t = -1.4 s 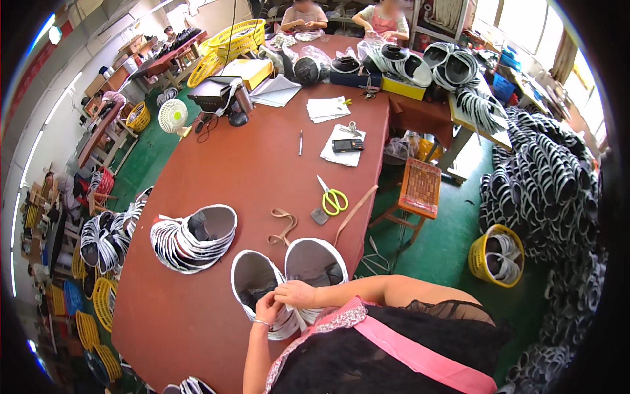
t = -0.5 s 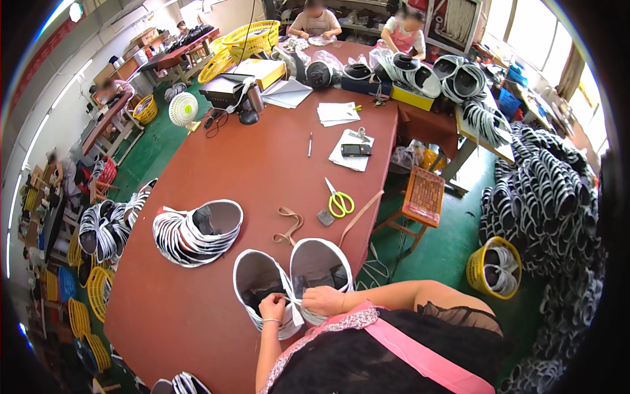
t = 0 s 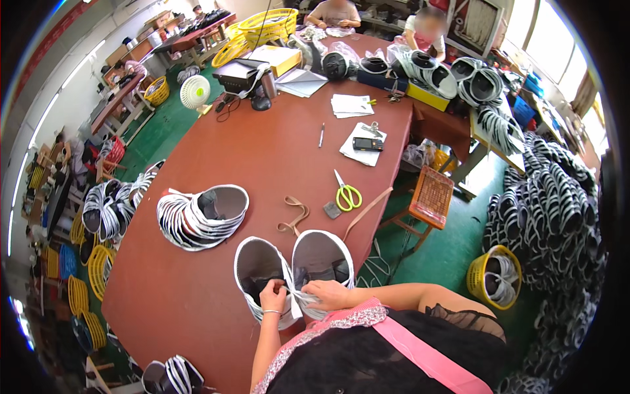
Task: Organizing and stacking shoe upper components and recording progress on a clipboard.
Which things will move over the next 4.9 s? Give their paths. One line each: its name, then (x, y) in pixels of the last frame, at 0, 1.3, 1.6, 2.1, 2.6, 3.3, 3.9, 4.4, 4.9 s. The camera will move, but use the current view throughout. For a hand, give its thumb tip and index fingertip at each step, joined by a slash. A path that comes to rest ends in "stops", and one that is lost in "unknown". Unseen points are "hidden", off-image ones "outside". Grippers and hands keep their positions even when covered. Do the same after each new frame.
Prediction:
tied double stack of shoe uppers: (293, 276) (296, 249) (300, 244) (300, 240) (304, 225) (303, 225) stops
black mobile phone: (367, 144) (358, 138) (361, 144) (375, 129) (390, 118) stops
clipped pad of white forms: (363, 144) (363, 144) (363, 144) (363, 144) (363, 150) (359, 153) stops
left hand: (282, 287)/(282, 284) (269, 294)/(275, 294) (295, 278)/(283, 291) (297, 271)/(284, 286) (333, 213)/(313, 220) (311, 220)/(310, 220) (309, 219)/(308, 220) (309, 217)/(307, 213) (304, 219)/(303, 214)
right hand: (309, 308)/(303, 291) (360, 162)/(356, 152) (370, 157)/(364, 138) (377, 139)/(378, 122) (373, 127)/(374, 122) (351, 164)/(348, 162) (356, 185)/(354, 184) (333, 203)/(329, 202) (310, 214)/(310, 212)

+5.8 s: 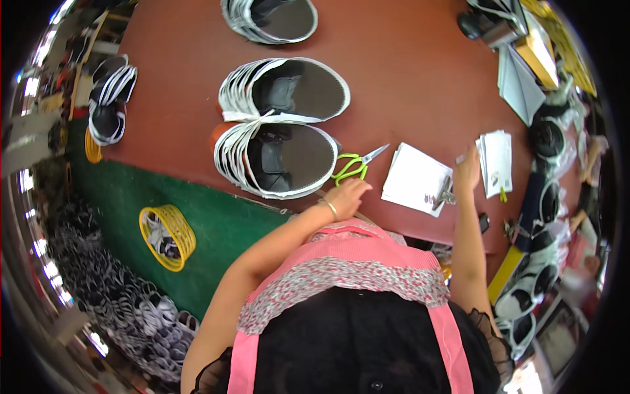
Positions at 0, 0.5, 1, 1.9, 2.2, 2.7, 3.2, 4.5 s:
clipped pad of white forms: (417, 179) (413, 186) (407, 186) (409, 188) (410, 188) (410, 188) (407, 184) (405, 190)
ballpoint pen: (462, 159) (451, 204) (444, 206) (425, 178) (439, 183) (462, 191) (425, 192) (429, 194)
left hand: (360, 202)/(369, 189) (381, 203)/(378, 182) (377, 192)/(376, 170) (382, 200)/(386, 184) (385, 200)/(390, 185) (383, 200)/(394, 189) (387, 207)/(406, 187) (381, 210)/(410, 198)
right hand: (459, 156)/(469, 143) (444, 196)/(451, 192) (431, 204)/(441, 197) (412, 194)/(420, 169) unknown

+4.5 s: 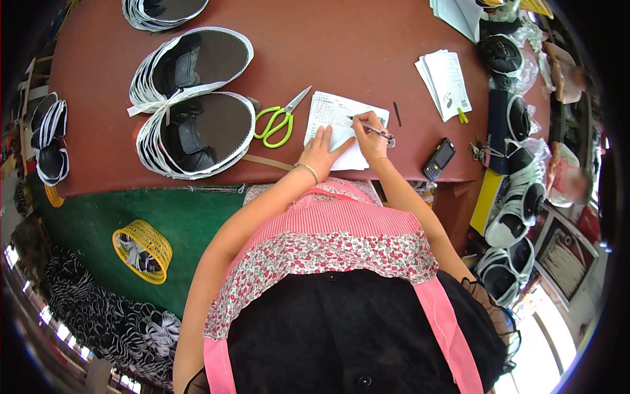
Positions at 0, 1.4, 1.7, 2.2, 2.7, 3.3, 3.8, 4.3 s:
ballpoint pen: (371, 128) (354, 118) (363, 91) (364, 91) (370, 90) (369, 90) (364, 90) (368, 95)
left hand: (326, 159)/(353, 138) (328, 165)/(352, 141) (327, 173)/(328, 145) (150, 169)/(141, 170) (152, 164)/(151, 157) (159, 163)/(153, 150) (179, 152)/(160, 144) (146, 96)/(136, 81)
right hand: (354, 120)/(357, 121) (351, 114)/(347, 101) (356, 107)/(356, 88) (353, 104)/(357, 96) (360, 102)/(363, 95) (359, 103)/(361, 96) (356, 105)/(358, 96) (360, 109)/(361, 101)

